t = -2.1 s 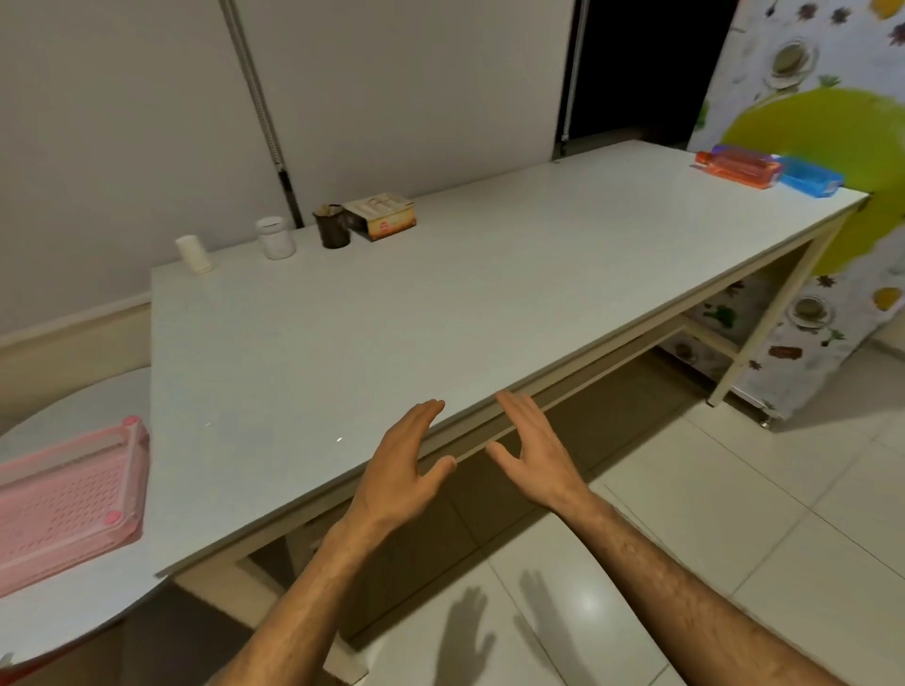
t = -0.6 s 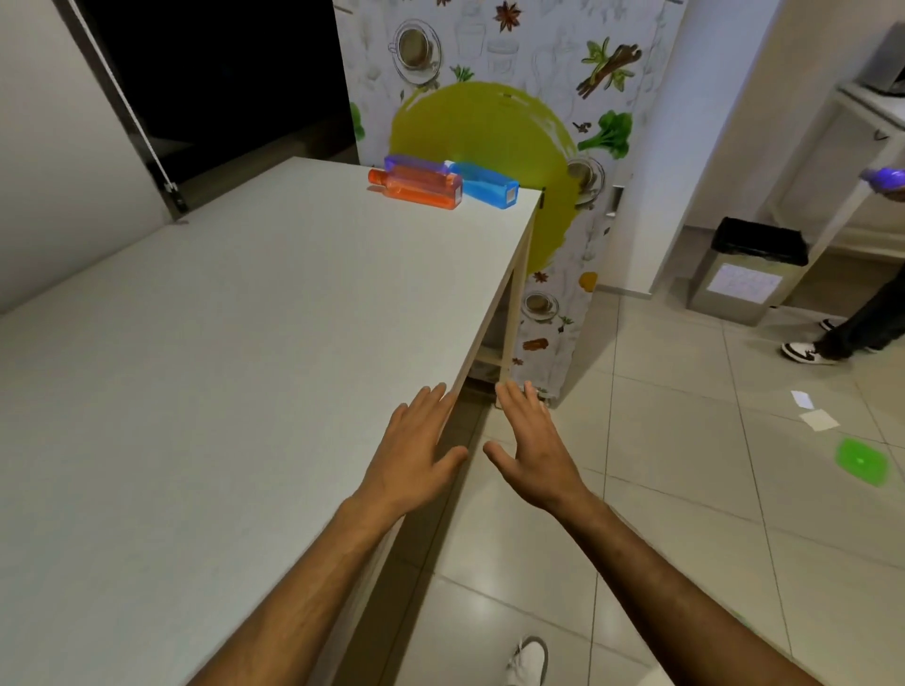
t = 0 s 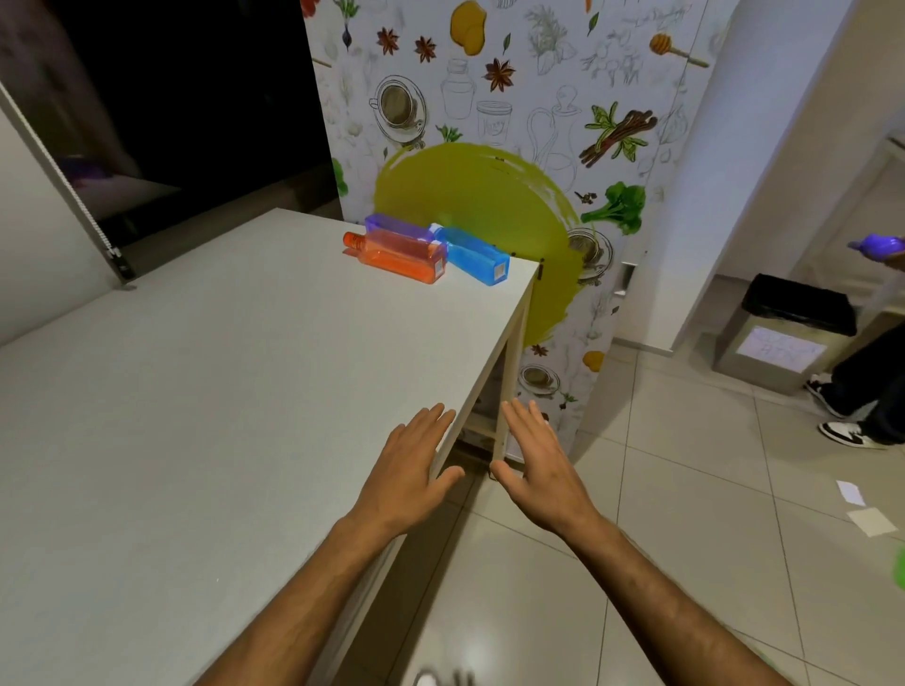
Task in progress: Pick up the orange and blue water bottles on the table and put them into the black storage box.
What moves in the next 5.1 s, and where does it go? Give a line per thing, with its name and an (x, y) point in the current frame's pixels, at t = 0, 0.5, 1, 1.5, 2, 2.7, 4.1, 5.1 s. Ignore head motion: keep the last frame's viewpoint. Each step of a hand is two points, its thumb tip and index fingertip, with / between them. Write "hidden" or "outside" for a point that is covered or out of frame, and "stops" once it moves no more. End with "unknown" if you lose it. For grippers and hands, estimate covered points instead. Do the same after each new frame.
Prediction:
orange water bottle: (397, 256) (397, 256) (397, 256) (397, 256) (390, 270) (380, 281) outside hidden
blue water bottle: (474, 256) (474, 256) (474, 256) (474, 256) (467, 247) (463, 232) (276, 577) hidden
left hand: (466, 457)/(453, 402) (469, 346)/(457, 310) (460, 286)/(442, 265) (455, 248)/(440, 234) (428, 251)/(421, 250) (416, 276)/(390, 247) outside unknown
right hand: (495, 453)/(508, 395) (489, 365)/(494, 322) (479, 290)/(480, 260) (475, 237)/(470, 208) (460, 249)/(459, 221) (468, 259)/(469, 228) (298, 579)/(228, 561) unknown

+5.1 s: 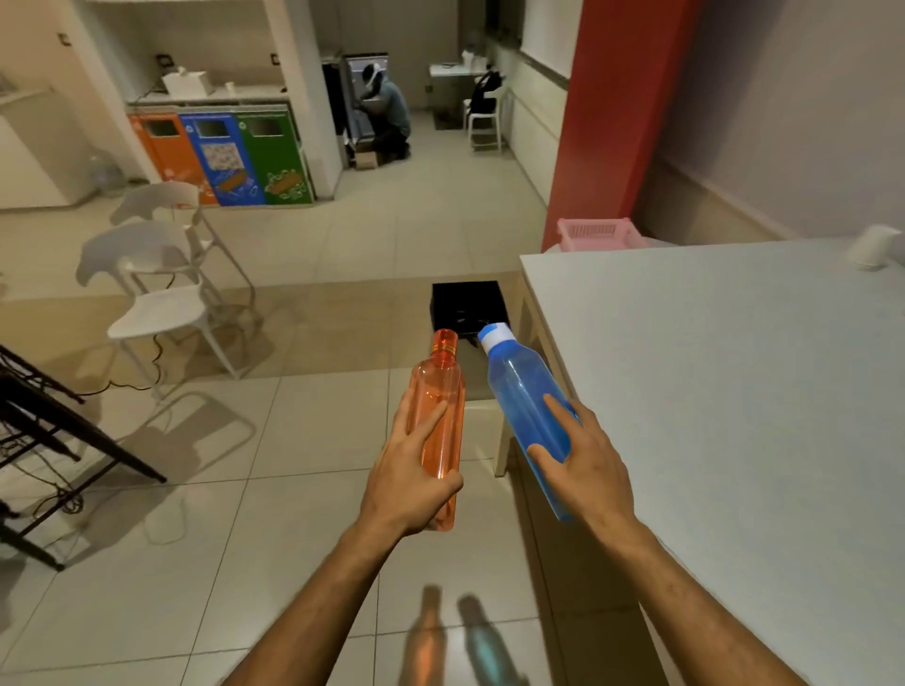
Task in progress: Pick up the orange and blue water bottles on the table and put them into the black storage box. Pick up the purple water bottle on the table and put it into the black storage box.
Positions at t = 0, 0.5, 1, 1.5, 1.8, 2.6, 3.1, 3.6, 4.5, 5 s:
orange water bottle: (438, 429) (384, 312) (388, 254) (408, 216) (411, 219) (427, 277) (438, 280) (467, 240) hidden hidden
blue water bottle: (532, 416) (441, 307) (437, 236) (449, 187) (448, 182) (452, 255) (458, 246) (458, 246) hidden hidden
left hand: (461, 473)/(445, 392) (397, 341)/(393, 287) (396, 277)/(398, 245) (416, 234)/(412, 210) (415, 237)/(414, 215) (430, 283)/(426, 278) (442, 284)/(441, 280) (457, 243)/(460, 239) (523, 228)/(546, 218) (541, 343)/(581, 345)
right hand: (534, 443)/(553, 392) (451, 338)/(466, 304) (450, 274)/(464, 251) (458, 223)/(471, 208) (460, 225)/(471, 213) (458, 294)/(466, 305) (464, 301)/(469, 308) (482, 256)/(487, 259) (530, 243)/(556, 240) (531, 385)/(574, 400)

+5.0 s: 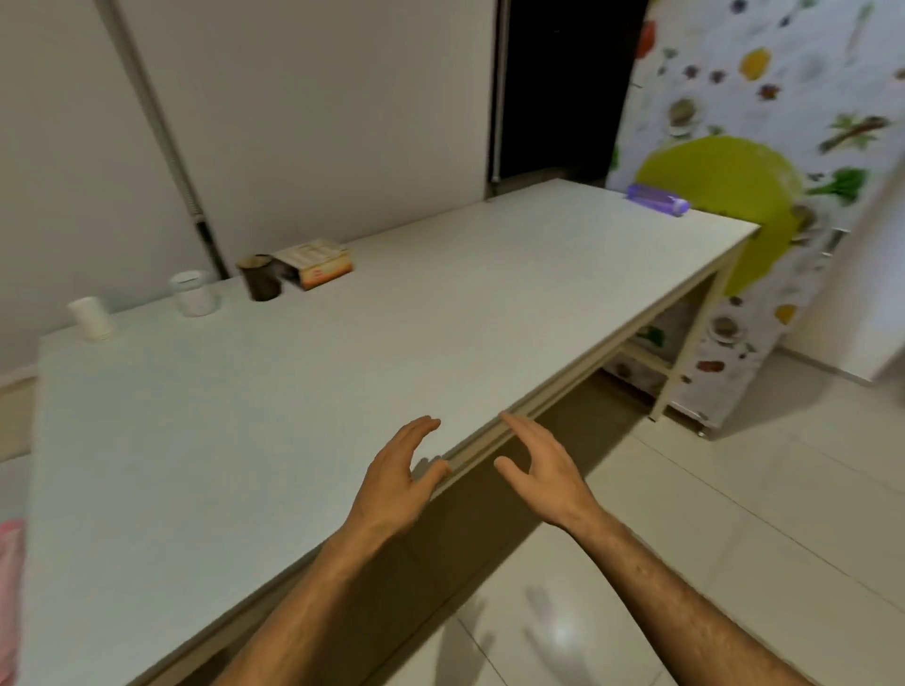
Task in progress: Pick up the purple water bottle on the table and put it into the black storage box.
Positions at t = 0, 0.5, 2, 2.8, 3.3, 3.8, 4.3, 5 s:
purple water bottle: (656, 199) (656, 199) (656, 199) (656, 199) (657, 198) (615, 215) (612, 257) (590, 363)
left hand: (450, 457)/(441, 418) (571, 362)/(568, 335) (684, 256)/(675, 239) (663, 231)/(650, 221) (658, 230)/(642, 220) (645, 239)/(629, 224) (632, 284)/(609, 258) (619, 392)/(594, 394)
right hand: (499, 454)/(504, 408) (602, 380)/(614, 349) (705, 259)/(712, 242) (688, 211)/(691, 197) (670, 214)/(671, 197) (645, 204)/(642, 192) (628, 236)/(627, 223) (585, 334)/(569, 316)

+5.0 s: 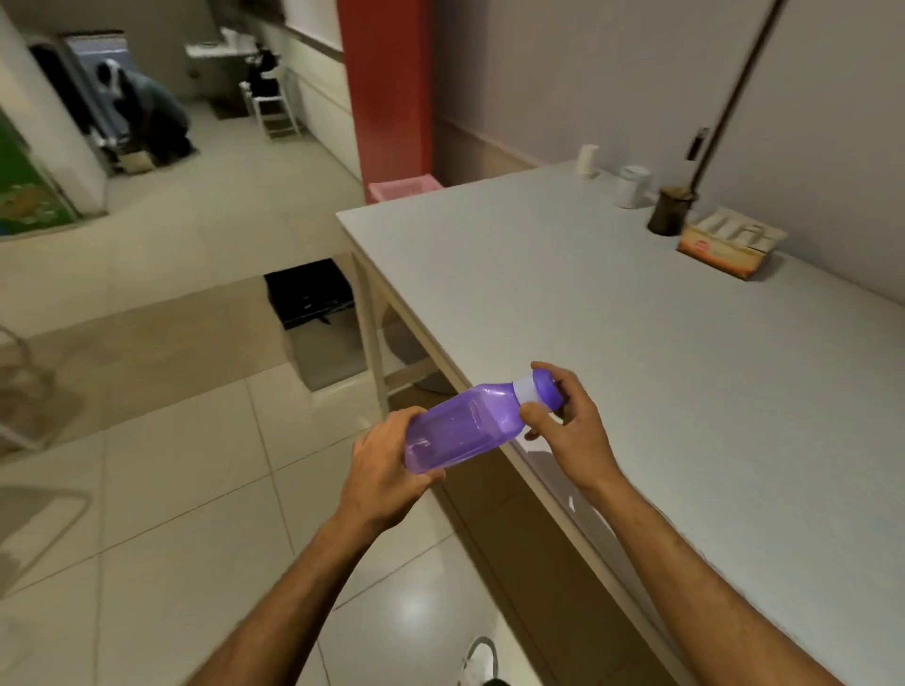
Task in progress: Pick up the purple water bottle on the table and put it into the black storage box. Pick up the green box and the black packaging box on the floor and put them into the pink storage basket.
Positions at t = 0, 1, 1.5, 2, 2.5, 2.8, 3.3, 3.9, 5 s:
purple water bottle: (478, 423) (214, 270) (194, 242) (205, 198) (229, 186) (241, 186) (286, 257) (283, 266) hidden
left hand: (450, 478)/(429, 415) (231, 293)/(214, 285) (204, 265)/(189, 252) (208, 224)/(191, 209) (214, 203)/(209, 189) (224, 203)/(226, 188) (247, 235)/(246, 226) (259, 240)/(259, 233) (263, 206)/(287, 197)
right hand: (518, 410)/(530, 370) (216, 291)/(218, 268) (192, 240)/(198, 230) (206, 171)/(209, 176) (241, 170)/(244, 173) (254, 178)/(257, 175) (293, 255)/(301, 254) (293, 263)/(300, 264) (270, 209)/(295, 210)

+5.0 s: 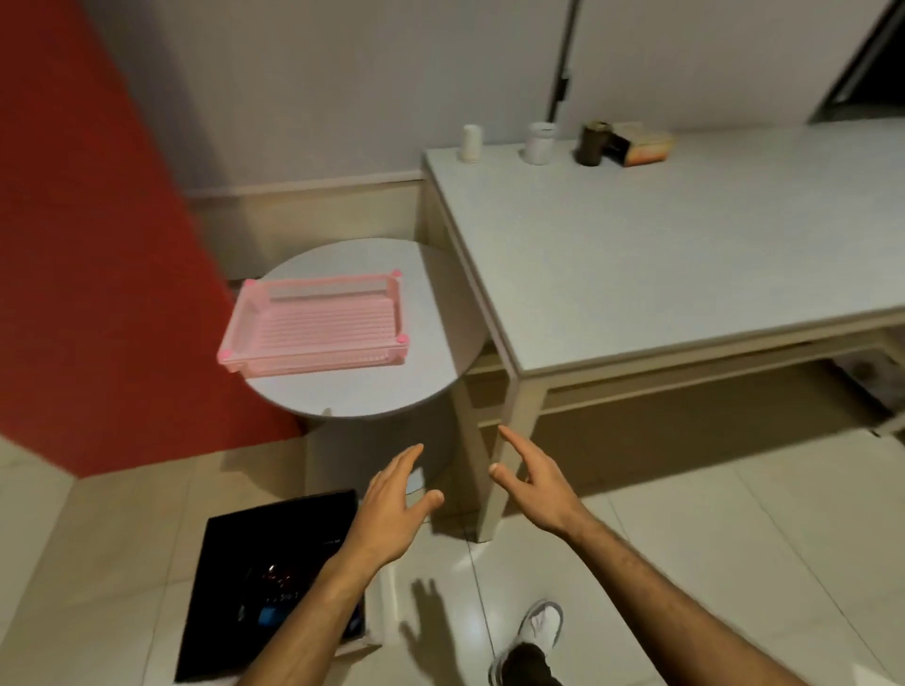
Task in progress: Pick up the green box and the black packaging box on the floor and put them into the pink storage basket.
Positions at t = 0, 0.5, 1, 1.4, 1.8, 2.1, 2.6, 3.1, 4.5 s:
left hand: (440, 489)/(419, 440) (636, 508)/(612, 447) (861, 546)/(828, 482) outside outside outside outside outside outside
right hand: (493, 465)/(502, 424) (693, 508)/(705, 461) outside outside outside outside outside outside outside

